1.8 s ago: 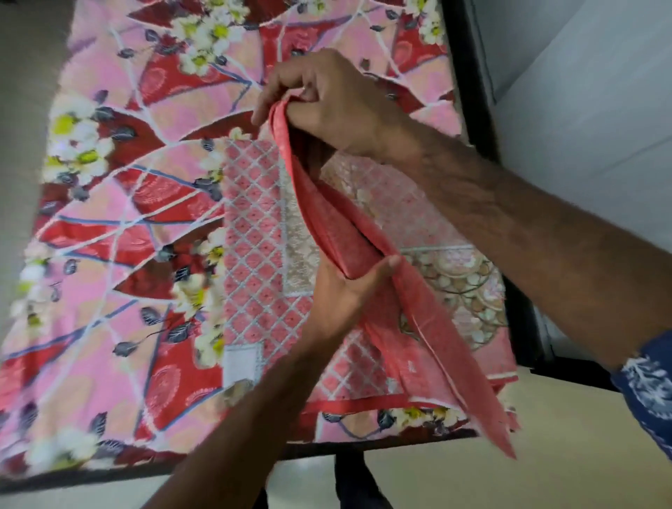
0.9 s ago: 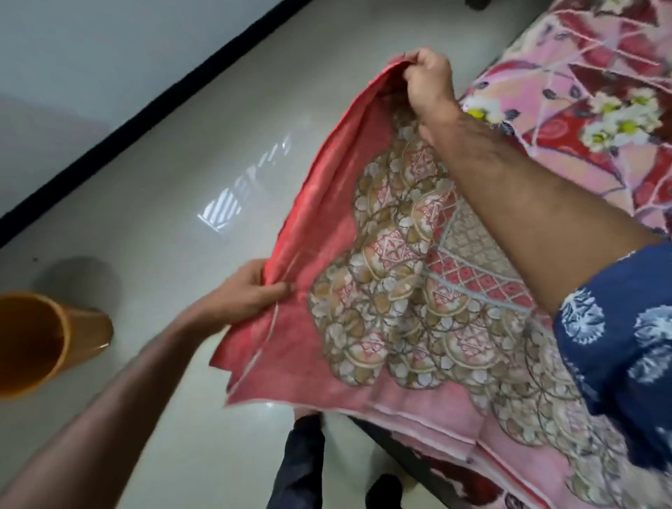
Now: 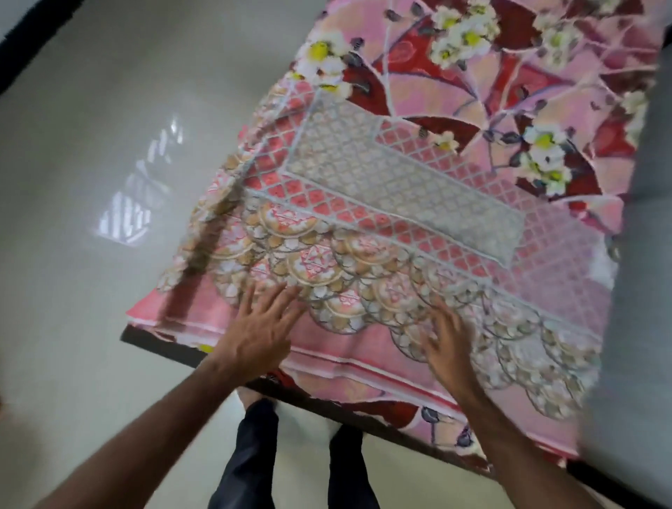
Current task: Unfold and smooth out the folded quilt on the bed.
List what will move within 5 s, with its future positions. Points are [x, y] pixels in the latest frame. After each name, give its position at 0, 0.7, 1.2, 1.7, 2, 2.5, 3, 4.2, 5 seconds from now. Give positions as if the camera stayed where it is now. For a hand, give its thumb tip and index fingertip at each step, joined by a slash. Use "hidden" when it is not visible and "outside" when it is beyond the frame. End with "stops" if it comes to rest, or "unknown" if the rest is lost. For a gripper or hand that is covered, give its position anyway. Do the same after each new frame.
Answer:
pink patterned quilt: [399, 247] [426, 267] [446, 271] [442, 273] [460, 296] [479, 370] [471, 361] [382, 323] [333, 281]
left hand: [281, 352]/[299, 308] [399, 394]/[445, 356] [403, 371]/[445, 353] [395, 369]/[443, 351] [412, 416]/[466, 384] outside/[488, 474] outside/[458, 489] [201, 392]/[185, 380] [143, 354]/[125, 360]
right hand: [429, 343]/[430, 315] [577, 405]/[569, 405] [601, 414]/[613, 413] [618, 426]/[612, 426] [649, 459]/[642, 461] outside outside [315, 442]/[311, 420] [230, 366]/[199, 322]

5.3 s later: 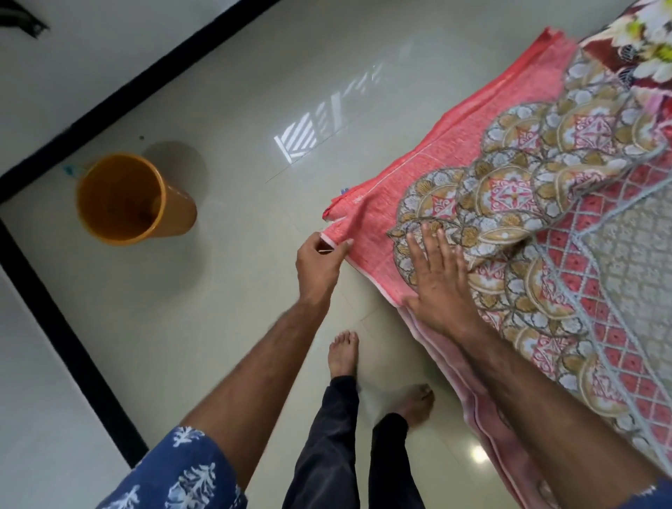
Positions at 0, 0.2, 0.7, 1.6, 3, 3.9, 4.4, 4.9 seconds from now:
pink patterned quilt: [551, 257] [548, 251] [562, 247] [562, 241] [636, 349] [612, 324] [578, 304] [580, 326]
left hand: [351, 240]/[342, 236] [371, 235]/[361, 224] [340, 239]/[321, 222] [389, 222]/[389, 209] [441, 266]/[403, 241] [410, 256]/[415, 248] [392, 243]/[407, 232] [374, 268]/[395, 261]
right hand: [403, 293]/[417, 230] [379, 278]/[408, 227] [428, 241]/[429, 234] [438, 233]/[453, 225] outside [422, 242]/[418, 243] [366, 241]/[359, 202] [468, 398]/[469, 381]

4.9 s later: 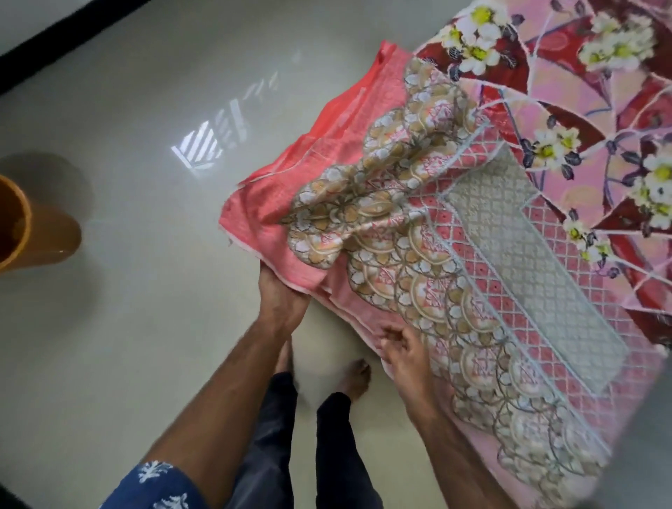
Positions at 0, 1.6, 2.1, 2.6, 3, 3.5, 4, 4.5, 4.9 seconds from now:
pink patterned quilt: [452, 262] [547, 318] [563, 334] [601, 350] outside hidden outside hidden hidden
right hand: [380, 343]/[378, 328] outside [614, 404]/[620, 382] [666, 440]/[664, 428] outside unknown

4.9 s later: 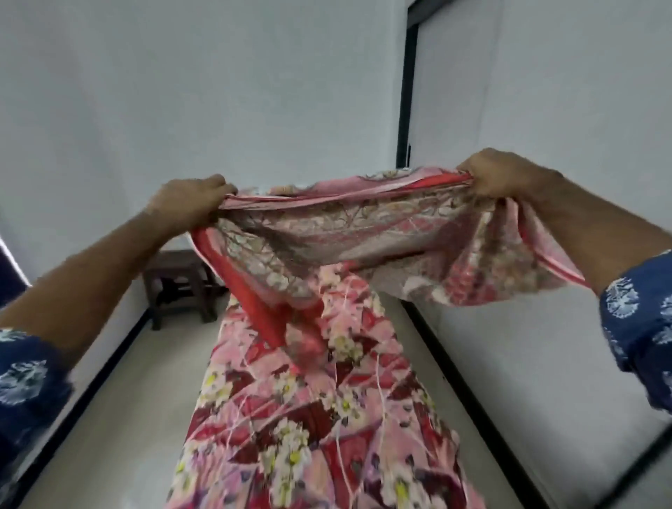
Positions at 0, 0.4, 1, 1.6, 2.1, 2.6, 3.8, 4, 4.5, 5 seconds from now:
pink patterned quilt: [357, 231] [336, 428] [346, 494] [335, 449] [332, 439] [332, 435] [352, 444] [355, 435] [378, 417] [358, 451]
left hand: [210, 214]/[227, 192] [249, 459]/[271, 457] outside [382, 457]/[380, 441] [395, 425]/[388, 415] [402, 414]/[382, 405] [374, 360]/[376, 349] [373, 346]/[370, 347] [371, 341]/[372, 339] [386, 366]/[377, 359]
right hand: [456, 197]/[466, 190] outside outside [454, 437]/[446, 438] [432, 388]/[426, 388] [390, 381]/[384, 374] [386, 350]/[392, 349] [393, 349]/[391, 353] [446, 346]/[435, 346] [455, 378]/[453, 370]

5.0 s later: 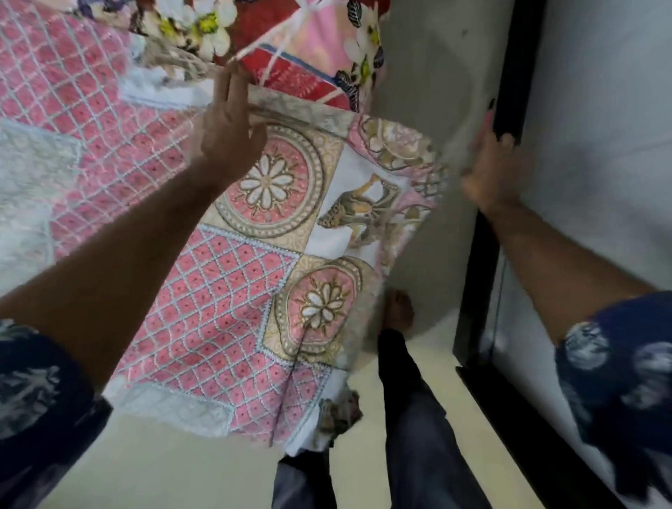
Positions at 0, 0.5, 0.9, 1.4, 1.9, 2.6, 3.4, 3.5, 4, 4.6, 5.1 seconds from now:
pink patterned quilt: [200, 252] [179, 253] [186, 265] [222, 278] [152, 273] [158, 263] [158, 263] [158, 263] [158, 263] [146, 246] [166, 248]
left hand: [258, 121]/[245, 85] [291, 334]/[294, 299] [269, 392]/[266, 348] [302, 435]/[300, 392] [252, 428]/[249, 386] outside outside outside outside outside outside
right hand: [463, 176]/[478, 150] [343, 360]/[339, 372] [328, 413]/[330, 405] [403, 414]/[404, 421] [303, 422]/[307, 396] outside outside outside outside outside outside

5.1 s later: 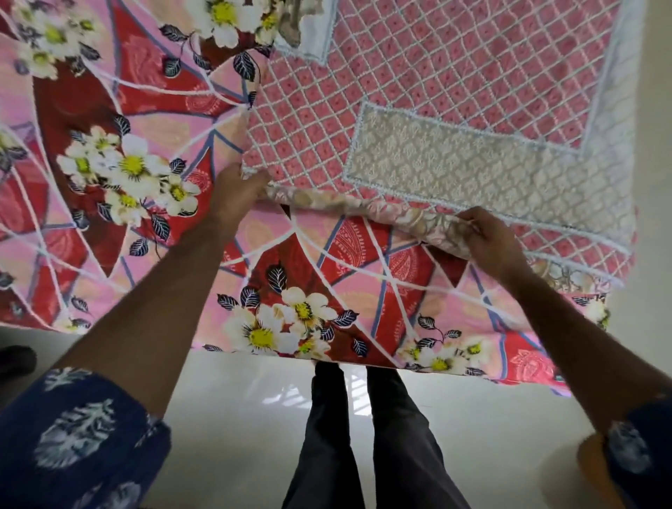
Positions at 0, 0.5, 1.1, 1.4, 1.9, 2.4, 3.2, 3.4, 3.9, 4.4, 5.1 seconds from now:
pink patterned quilt: [441, 115] [456, 113] [443, 111] [437, 139] [423, 149] [450, 177] [452, 194] [452, 197] [483, 201] [490, 226] [470, 228]
left hand: [268, 172]/[257, 170] [285, 189]/[287, 161] [256, 156]/[265, 158] [283, 251]/[282, 247] [249, 260]/[245, 258] [316, 312]/[315, 299] [463, 387]/[453, 353] [455, 372]/[455, 345] [461, 360]/[473, 345] [434, 408]/[459, 391] [398, 368]/[389, 356]
right hand: [463, 228]/[457, 226] [395, 244]/[404, 207] [442, 207]/[460, 160] [354, 285]/[364, 238] [418, 296]/[408, 267] [603, 414]/[593, 367] [634, 426]/[651, 397] outside outside outside [541, 405]/[525, 392]

